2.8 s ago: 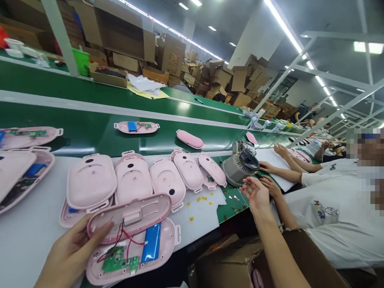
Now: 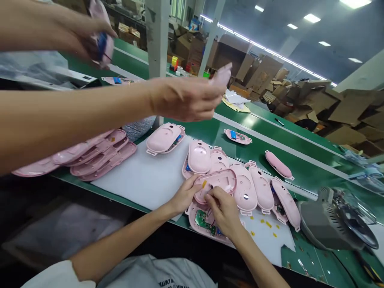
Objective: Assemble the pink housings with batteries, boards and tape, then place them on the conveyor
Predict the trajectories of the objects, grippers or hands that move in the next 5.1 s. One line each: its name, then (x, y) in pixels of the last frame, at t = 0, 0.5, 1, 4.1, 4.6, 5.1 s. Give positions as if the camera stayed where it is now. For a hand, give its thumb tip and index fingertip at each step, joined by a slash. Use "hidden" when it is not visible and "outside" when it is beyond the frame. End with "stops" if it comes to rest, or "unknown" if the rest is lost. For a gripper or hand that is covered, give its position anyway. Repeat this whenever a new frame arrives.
pink oval cover with red wires: (216, 185) (212, 189) (211, 190) (275, 153) stops
pink housing with battery and board: hidden hidden hidden (199, 196) (193, 219) (197, 213)
left hand: (203, 184)/(206, 177) (199, 195)/(204, 182) (202, 198)/(204, 184) unknown
right hand: (209, 197)/(206, 203) (204, 197)/(215, 207) (205, 199)/(203, 205) outside unknown

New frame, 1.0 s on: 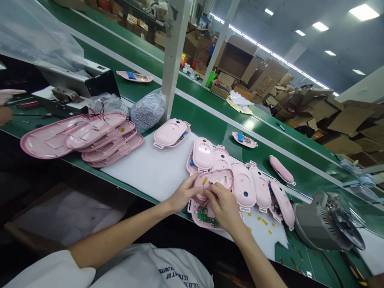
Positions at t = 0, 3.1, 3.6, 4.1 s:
pink oval cover with red wires: (214, 183) (276, 155) stops
pink housing with battery and board: hidden (200, 190) (193, 211) (198, 205)
right hand: (209, 191)/(206, 196) outside unknown

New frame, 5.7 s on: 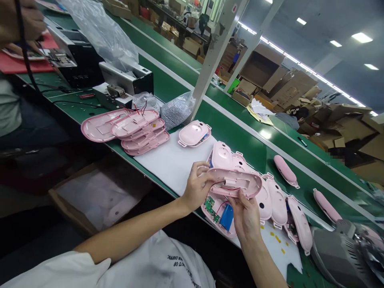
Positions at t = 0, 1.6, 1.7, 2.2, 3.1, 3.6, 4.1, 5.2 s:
pink oval cover with red wires: (233, 183) hidden (232, 182) (218, 183) (218, 185) (218, 188) (219, 184) (221, 183)
small yellow tape strip: hidden hidden (309, 195) hidden hidden hidden hidden (221, 168)
right hand: (239, 189)/(243, 181) (341, 218)/(337, 219) (308, 197)/(302, 199) (223, 179)/(222, 183) (224, 181)/(220, 184) (224, 180)/(224, 185) (223, 181)/(221, 185) (223, 178)/(222, 169)

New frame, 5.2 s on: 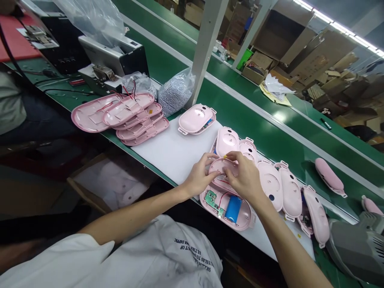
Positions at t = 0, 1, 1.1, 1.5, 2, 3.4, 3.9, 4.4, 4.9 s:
pink oval cover with red wires: (225, 174) (231, 185) (230, 185) (231, 184) (227, 181) hidden hidden (240, 171) (228, 169)
small yellow tape strip: (225, 158) (230, 159) (229, 157) (230, 155) hidden hidden hidden (224, 162) (211, 165)
left hand: (223, 172)/(219, 159) (222, 179)/(226, 179) (223, 176)/(225, 175) (226, 174)/(222, 165) (224, 173)/(225, 169) unknown
right hand: (228, 168)/(227, 158) (235, 174)/(232, 162) (234, 173)/(232, 160) (226, 170)/(231, 157) (229, 171)/(228, 172) outside/(374, 213) (377, 212)/(368, 208) (295, 169)/(291, 175) (219, 181)/(215, 183)

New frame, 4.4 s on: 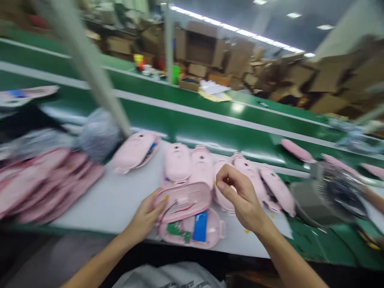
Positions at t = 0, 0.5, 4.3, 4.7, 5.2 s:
pink oval cover with red wires: (183, 201) (169, 206) (230, 141) stops
pink oval cover with red wires: hidden hidden outside (272, 216) (221, 214)
pink housing with battery and board: (224, 190) (224, 190) (222, 184) (199, 221) (177, 235)
small yellow tape strip: (167, 198) (153, 209) hidden hidden hidden
left hand: (169, 201)/(171, 194) (155, 210)/(160, 205) (223, 180)/(230, 164) (177, 238)/(181, 246) (159, 258)/(171, 237)
right hand: (216, 182)/(218, 188) (164, 225)/(164, 228) (356, 257)/(342, 240) (281, 214)/(274, 198) (226, 213)/(229, 211)

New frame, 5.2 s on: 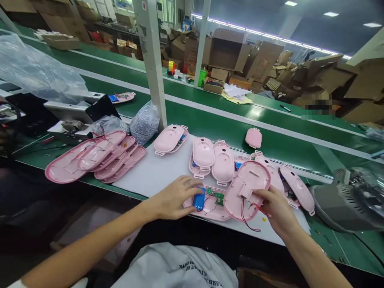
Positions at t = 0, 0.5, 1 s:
pink oval cover with red wires: (247, 190) (256, 204) (261, 201)
pink housing with battery and board: (207, 202) (199, 224) (215, 203)
left hand: (195, 212)/(204, 200) (183, 228)/(200, 220) (216, 222)/(212, 207)
right hand: (253, 189)/(254, 190) (268, 205)/(272, 189) (276, 205)/(276, 189)

